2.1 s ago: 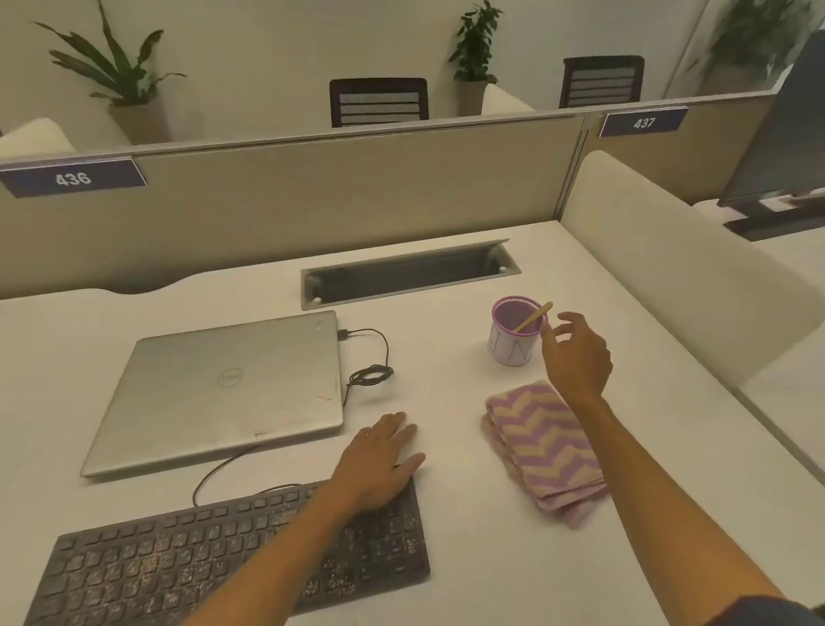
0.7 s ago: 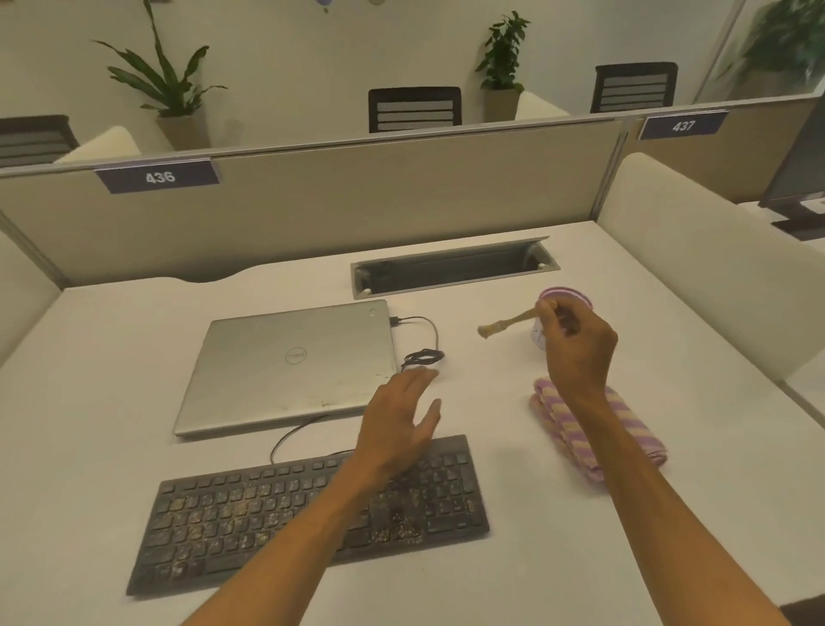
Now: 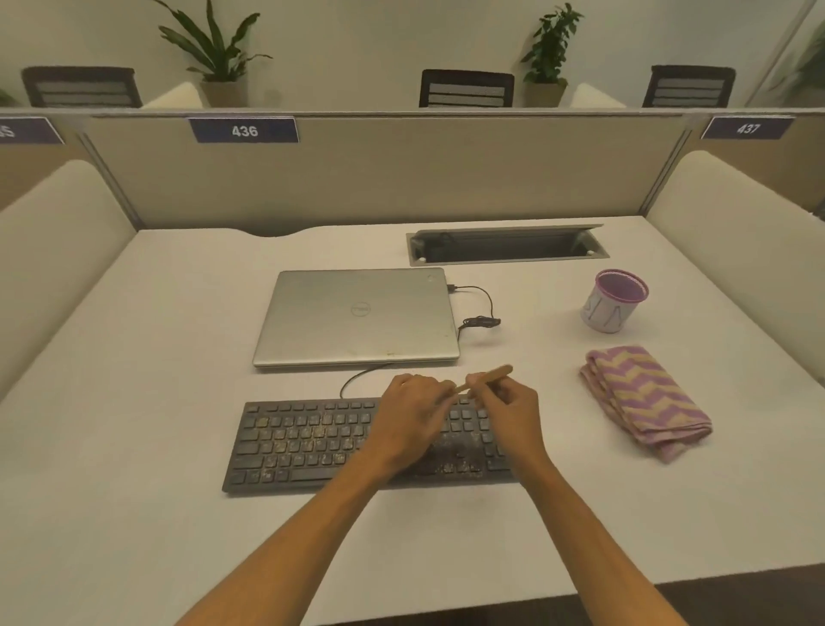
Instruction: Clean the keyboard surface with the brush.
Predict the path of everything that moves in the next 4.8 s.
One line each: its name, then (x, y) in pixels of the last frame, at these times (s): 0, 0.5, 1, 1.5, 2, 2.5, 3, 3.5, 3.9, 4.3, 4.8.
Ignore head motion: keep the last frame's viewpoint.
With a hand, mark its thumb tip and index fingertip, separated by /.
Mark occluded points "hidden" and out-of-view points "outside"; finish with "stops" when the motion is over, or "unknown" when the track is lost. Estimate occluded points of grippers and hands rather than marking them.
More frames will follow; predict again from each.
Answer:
small wooden-handled brush: (474, 382) (429, 411) (362, 418) (323, 397) (278, 386) (259, 382) (252, 389) (252, 395) (248, 401) (273, 388) (269, 385)
left hand: (450, 399)/(450, 392) (368, 432)/(367, 413) (285, 483)/(245, 417) (274, 491)/(239, 421) (278, 486)/(245, 424) (280, 486)/(247, 435) (279, 484)/(244, 439) (279, 484)/(241, 435) (280, 484)/(243, 430) stops
right hand: (470, 378)/(466, 384) (431, 403)/(422, 417) (355, 415)/(353, 423) (312, 388)/(310, 401) (268, 382)/(280, 402) (244, 383)/(262, 395) (236, 389)/(256, 400) (236, 396)/(258, 407) (237, 396)/(258, 405) (258, 385)/(277, 398) (257, 387)/(274, 402)

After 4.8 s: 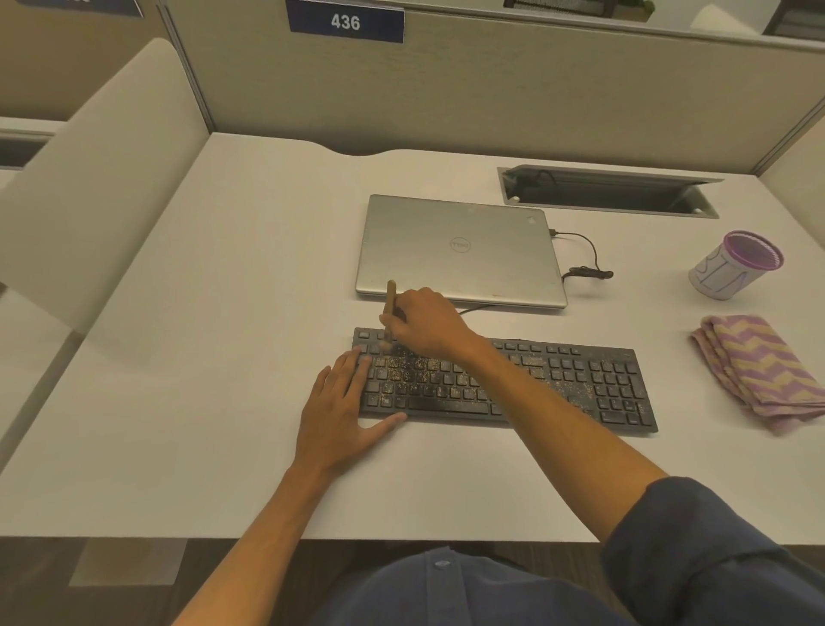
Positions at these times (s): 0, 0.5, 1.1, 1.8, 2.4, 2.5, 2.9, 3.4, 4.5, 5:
small wooden-handled brush: (389, 311) (392, 318) (400, 314) (413, 308) (421, 307) (426, 312) (431, 304) (439, 310) (455, 309) (464, 315)
right hand: (383, 312)/(397, 329) (384, 318)/(399, 335) (395, 313)/(411, 326) (405, 303)/(417, 317) (417, 304)/(428, 318) (418, 307)/(431, 322) (427, 300)/(442, 318) (431, 304)/(446, 317) (447, 300)/(460, 320) (457, 310)/(465, 321)

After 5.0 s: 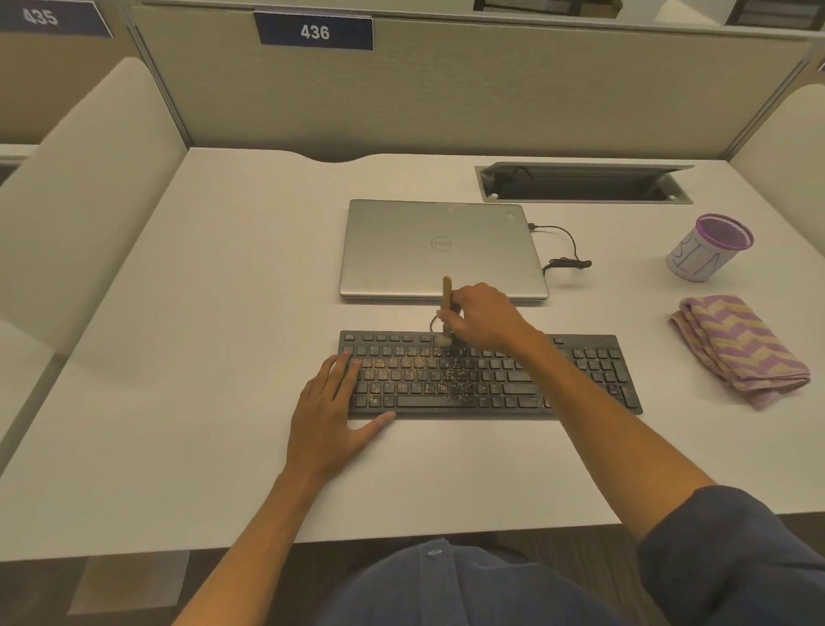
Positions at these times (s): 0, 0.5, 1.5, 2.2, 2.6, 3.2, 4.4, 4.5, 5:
small wooden-handled brush: (446, 311) (463, 311) (480, 312) (487, 318) (496, 308) (508, 316) (531, 313) (530, 312) (540, 310)
left hand: (390, 410)/(354, 360) (390, 411)/(354, 361) (389, 410)/(355, 364) (419, 406)/(382, 362) (430, 402)/(392, 361) (433, 408)/(392, 361) stops
right hand: (438, 306)/(448, 317) (454, 305)/(464, 318) (476, 306)/(479, 326) (480, 312)/(487, 324) (492, 305)/(496, 320) (503, 312)/(514, 326) (523, 307)/(528, 321) (525, 306)/(531, 322) (537, 306)/(542, 322)

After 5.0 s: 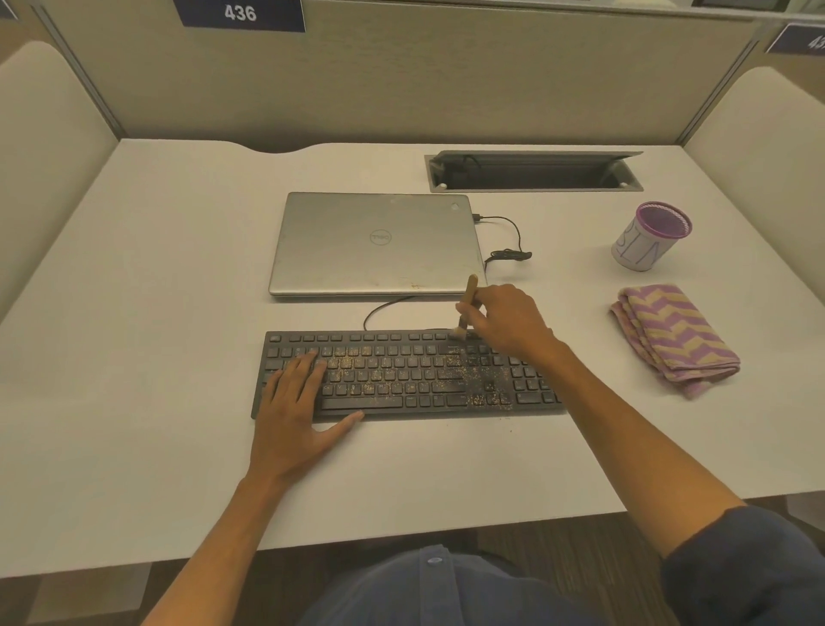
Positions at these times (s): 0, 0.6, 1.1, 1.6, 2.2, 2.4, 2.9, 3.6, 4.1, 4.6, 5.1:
small wooden-handled brush: (467, 306) (475, 308) (485, 310) (492, 309) (520, 315) (518, 313) (531, 315) (536, 308) (532, 310) (549, 314) (555, 317)
left hand: (357, 412)/(320, 362) (357, 411)/(320, 363) (358, 411)/(320, 363) (381, 416)/(345, 366) (422, 408)/(394, 362) stops
right hand: (463, 301)/(471, 318) (470, 303)/(478, 321) (480, 305)/(488, 320) (489, 306)/(498, 325) (516, 309)/(523, 326) (516, 308)/(524, 327) (527, 306)/(534, 324) (532, 306)/(540, 322) (527, 309)/(531, 324) (541, 307)/(549, 320) (549, 310)/(553, 323)

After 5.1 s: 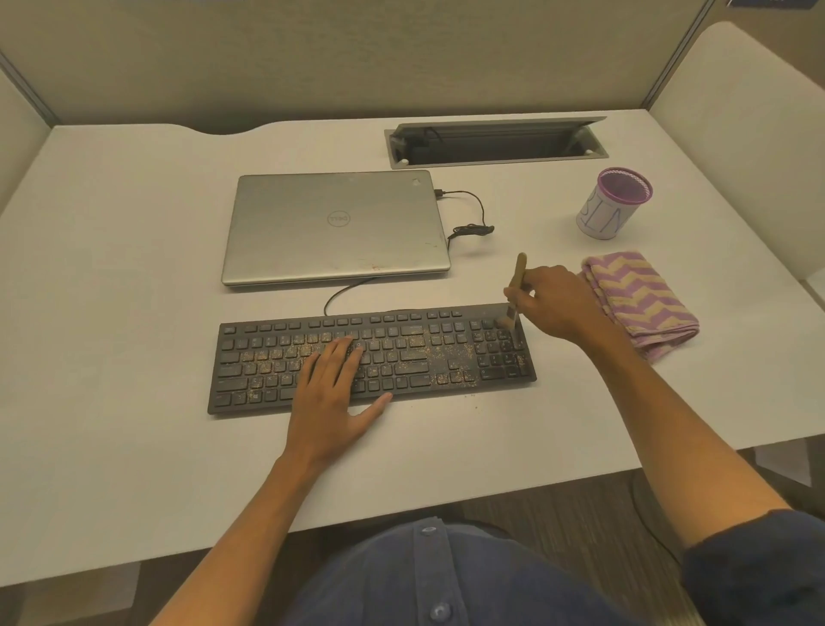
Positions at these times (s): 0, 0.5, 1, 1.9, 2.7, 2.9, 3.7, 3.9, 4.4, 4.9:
small wooden-handled brush: (514, 290) (510, 298) (523, 301) (532, 310) (540, 316) (537, 318) (537, 326) (539, 325) (538, 334) (539, 336)
right hand: (508, 284)/(514, 297) (501, 291)/(507, 304) (515, 298)/(517, 313) (528, 305)/(532, 320) (536, 309)/(536, 323) (532, 312)/(533, 326) (534, 320)/(532, 336) stops

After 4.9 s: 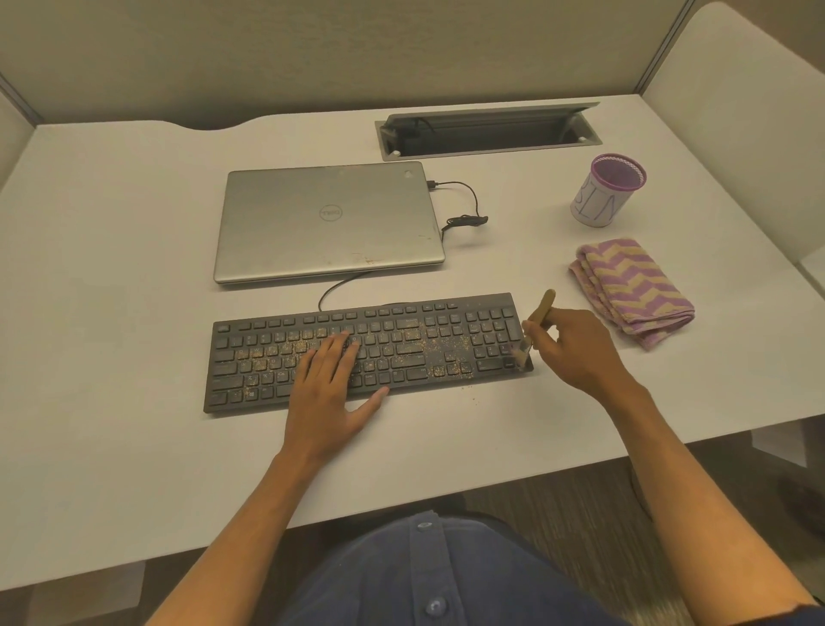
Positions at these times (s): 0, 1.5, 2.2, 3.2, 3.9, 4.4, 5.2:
small wooden-handled brush: (535, 325) (552, 325) (541, 338) (543, 340) (537, 329) (516, 290) (501, 293)
right hand: (531, 315)/(531, 330) (551, 321)/(547, 337) (537, 332)/(534, 343) (542, 331)/(542, 343) (535, 322)/(530, 338) (513, 280)/(511, 295) (495, 287)/(494, 306)

